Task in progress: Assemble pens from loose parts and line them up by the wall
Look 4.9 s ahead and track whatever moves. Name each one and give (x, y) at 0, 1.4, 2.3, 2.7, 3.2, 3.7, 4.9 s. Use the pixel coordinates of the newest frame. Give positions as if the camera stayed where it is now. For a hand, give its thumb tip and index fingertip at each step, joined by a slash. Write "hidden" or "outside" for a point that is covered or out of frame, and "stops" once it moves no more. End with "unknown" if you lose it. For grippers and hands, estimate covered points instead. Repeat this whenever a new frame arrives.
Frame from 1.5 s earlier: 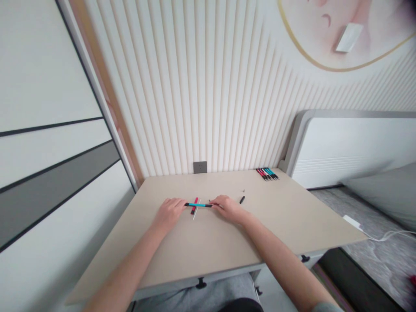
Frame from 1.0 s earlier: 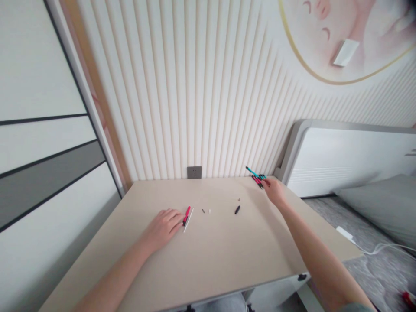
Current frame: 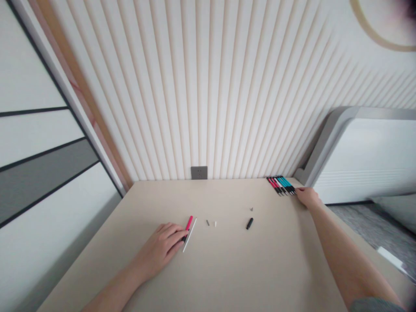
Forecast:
turquoise pen: (289, 184) (297, 202) stops
small white plastic pen part: (215, 224) (214, 224) (199, 228) (199, 228) (199, 227) hidden hidden
left hand: (182, 243)/(189, 235) (175, 235)/(177, 232) (175, 236)/(181, 231) (175, 237)/(181, 232) (176, 236)/(181, 231) (176, 240)/(182, 233) (172, 231)/(176, 227)
right hand: (295, 191)/(296, 191) (217, 225)/(216, 227) (200, 232)/(201, 225) (198, 234)/(199, 229) (201, 231)/(201, 225) (198, 235)/(199, 230) (185, 247)/(185, 246)

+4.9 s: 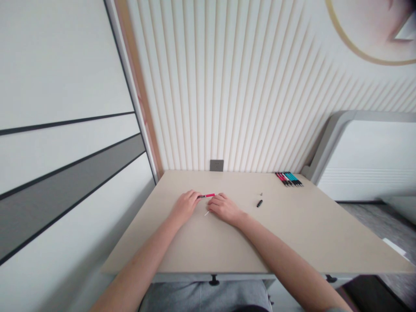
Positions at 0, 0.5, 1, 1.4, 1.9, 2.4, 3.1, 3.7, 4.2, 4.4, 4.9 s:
white ink refill: (209, 210) (224, 198) (222, 201) (216, 198) (217, 200) (218, 197) stops
small metal spring: (226, 200) (226, 200) hidden hidden hidden hidden (226, 201) (229, 192) (227, 194) stops
right hand: (210, 210)/(209, 211) (229, 198)/(226, 199) (225, 203)/(219, 201) (226, 201)/(221, 193) (227, 201)/(224, 202) (228, 197)/(225, 201) (227, 201)/(227, 202) (232, 194)/(229, 193) stops

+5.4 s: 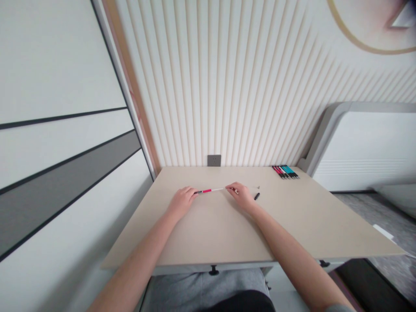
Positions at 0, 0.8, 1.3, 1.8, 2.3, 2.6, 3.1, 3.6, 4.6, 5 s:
pink pen barrel: (203, 192) (203, 193) (204, 192) (205, 195) (208, 196) (208, 197) (207, 196) (207, 196) (212, 199) (211, 198)
black pen grip: (257, 196) (257, 196) (257, 196) (257, 196) (258, 198) (243, 195) (235, 195) (231, 196) (227, 199) (226, 198)
small metal spring: (225, 188) (224, 190) (224, 189) (222, 193) (225, 196) (224, 196) (224, 195) (224, 196) hidden hidden
left hand: (198, 195)/(199, 194) (198, 195)/(199, 194) (199, 196)/(200, 194) (200, 197)/(202, 196) (201, 199)/(204, 197) (201, 199)/(203, 198) (201, 198)/(203, 197) (201, 199)/(203, 197) (207, 202)/(209, 200) (205, 200)/(206, 199)
right hand: (228, 189)/(225, 190) (228, 190)/(225, 191) (227, 191)/(224, 191) (231, 190)/(227, 188) (260, 199)/(256, 197) (245, 196)/(243, 196) (237, 197)/(235, 196) (233, 198)/(230, 197) (229, 198)/(227, 198) (228, 200)/(226, 196)

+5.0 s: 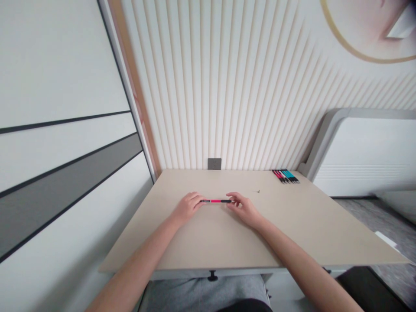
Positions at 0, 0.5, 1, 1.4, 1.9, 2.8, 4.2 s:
black pen grip: (226, 201) (228, 202) (228, 202) (227, 203) (227, 201) (218, 186) (227, 200)
silver pen tip: (259, 192) (259, 192) (259, 192) (259, 192) (259, 192) (240, 183) (232, 200)
right hand: (229, 204)/(227, 199) (230, 205)/(228, 201) (230, 206)/(227, 202) (230, 204)/(229, 208) (231, 204)/(229, 202) (243, 191)/(240, 183) (232, 202)/(230, 201)

